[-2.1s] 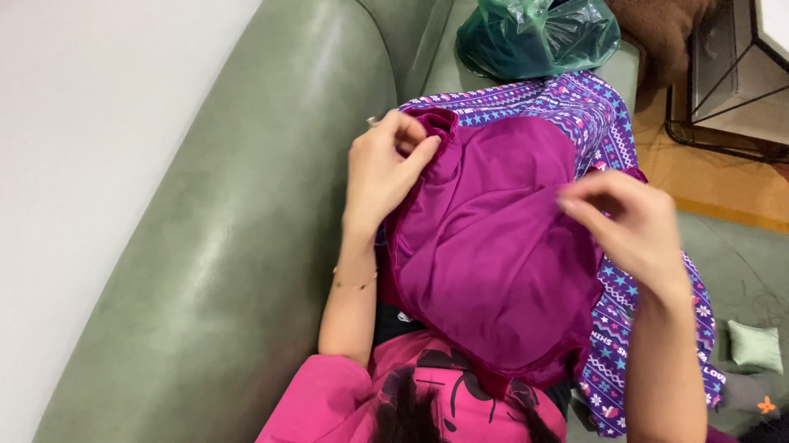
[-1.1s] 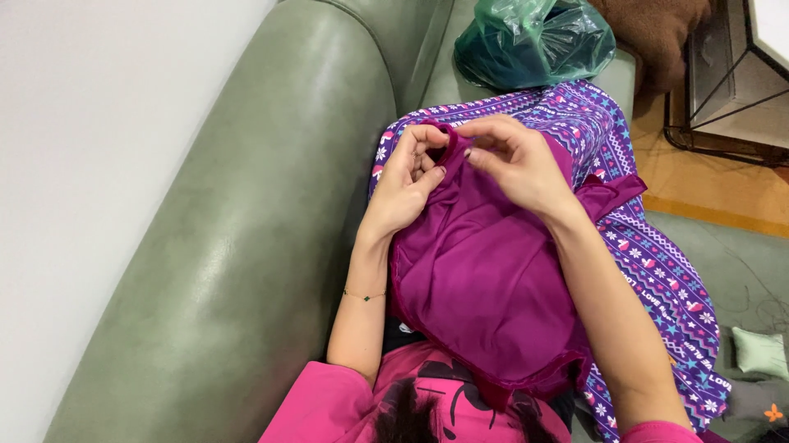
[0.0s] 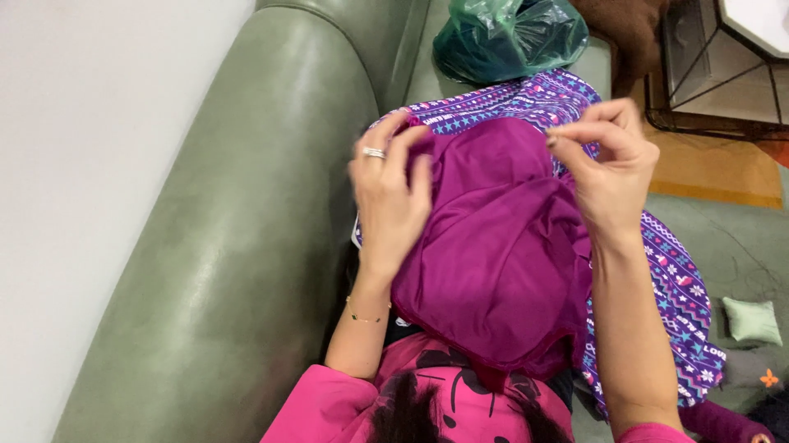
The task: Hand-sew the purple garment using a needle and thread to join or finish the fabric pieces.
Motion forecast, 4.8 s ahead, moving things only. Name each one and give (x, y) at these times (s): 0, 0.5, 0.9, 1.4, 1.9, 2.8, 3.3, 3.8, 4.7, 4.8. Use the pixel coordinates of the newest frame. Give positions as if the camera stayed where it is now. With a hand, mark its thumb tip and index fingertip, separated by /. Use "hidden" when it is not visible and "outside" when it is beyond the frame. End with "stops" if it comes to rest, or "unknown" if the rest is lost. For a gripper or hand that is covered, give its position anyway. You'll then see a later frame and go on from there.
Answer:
purple satin garment: (493, 246) (524, 216) stops
sewing needle: (546, 134) (595, 231) (631, 245) (628, 245) (616, 241) stops
left hand: (426, 161)/(427, 134) (596, 243)/(613, 188) (627, 246)/(659, 199) (619, 246)/(638, 205) (604, 243)/(622, 205) stops
right hand: (548, 134)/(557, 128) (592, 223)/(601, 224) (633, 238)/(635, 243) outside (708, 271)/(710, 261) outside outside (678, 251)/(683, 245) outside outside

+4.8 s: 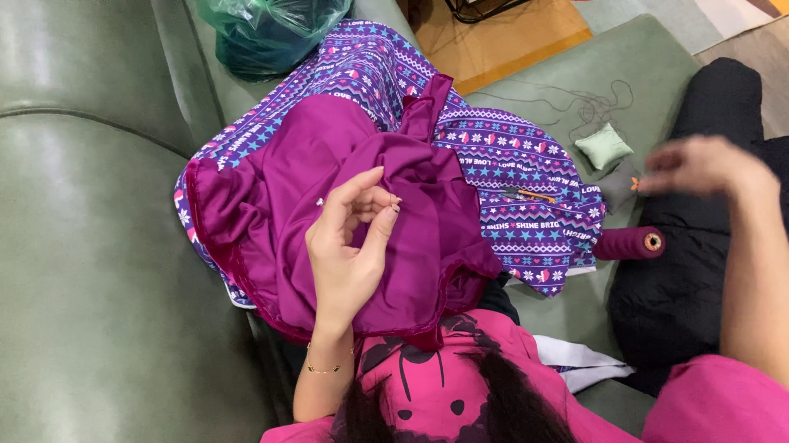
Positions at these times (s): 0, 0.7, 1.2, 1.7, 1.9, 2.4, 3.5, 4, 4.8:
purple thread spool: (629, 242) (599, 191) (530, 220) (494, 222) (493, 217) (482, 218) (498, 230) (619, 254) (619, 254)
left hand: (392, 208)/(377, 173) (415, 210)/(418, 192) (487, 262)/(459, 193) (462, 245)/(442, 251) (445, 230)/(455, 247) (454, 229)/(452, 249) (490, 254)/(450, 259) (487, 242)/(490, 222) (484, 238)/(487, 219)
right hand: (641, 186)/(647, 164) (636, 198)/(621, 157) (575, 233)/(562, 175) (590, 182)/(546, 136) (558, 201)/(556, 142) (491, 239)/(494, 228) (548, 204)/(551, 184) (642, 193)/(639, 186) (667, 186)/(674, 177)

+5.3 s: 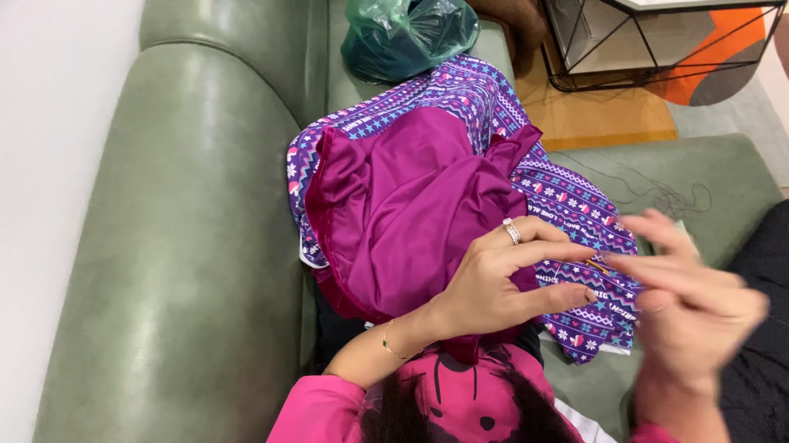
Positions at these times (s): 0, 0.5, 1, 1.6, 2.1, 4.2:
sewing needle: hidden (505, 213) (470, 188) (443, 174) (452, 203) (464, 225)
long purple thread strand: hidden (525, 208) (536, 195) (498, 203) (464, 211) hidden
left hand: (582, 291)/(584, 253) (506, 228)/(512, 229) (471, 201)/(480, 202) (454, 190)/(455, 193) (459, 210)/(457, 219) (463, 237)/(453, 220)
right hand: (652, 294)/(633, 267) (555, 213)/(556, 201) (580, 184)/(599, 180) (546, 224)/(581, 190) (465, 216)/(470, 205) unknown

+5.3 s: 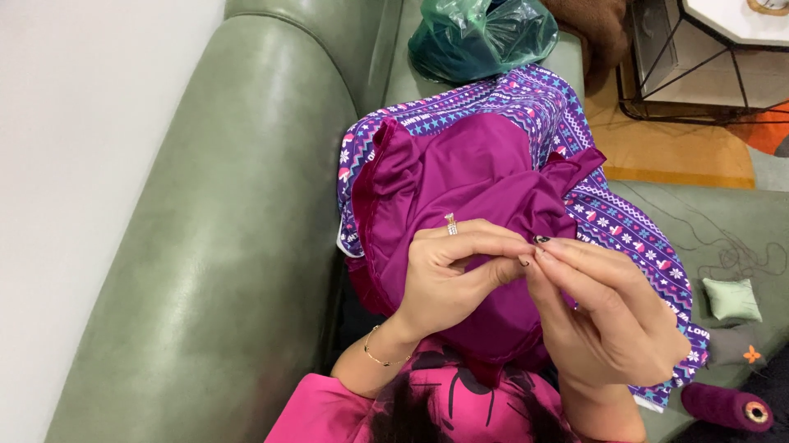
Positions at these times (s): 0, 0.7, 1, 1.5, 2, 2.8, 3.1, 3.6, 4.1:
left hand: (528, 265)/(527, 251) (526, 260)/(527, 250) (527, 258)/(528, 249) (524, 255)/(525, 249) (520, 253)/(525, 250) (518, 252)/(521, 250) (517, 252)/(521, 250) (516, 247)/(525, 245) (526, 263)/(525, 249)
right hand: (532, 253)/(541, 256) (525, 252)/(538, 257) (525, 254)/(539, 257) (521, 253)/(534, 255) (518, 257)/(531, 259) (522, 252)/(533, 255) (521, 252)/(532, 254) (511, 254)/(542, 238) (537, 235)/(533, 236)

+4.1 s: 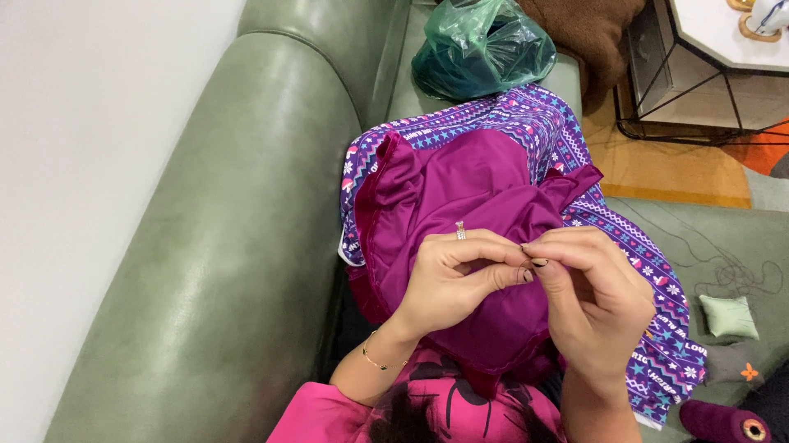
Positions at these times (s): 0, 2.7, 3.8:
long purple thread strand: (530, 255) outside outside
small orange thread snips: hidden (705, 321) (617, 302)
left hand: (527, 277)/(525, 263) outside outside
right hand: (538, 249)/(533, 250) outside (613, 314)/(622, 305)

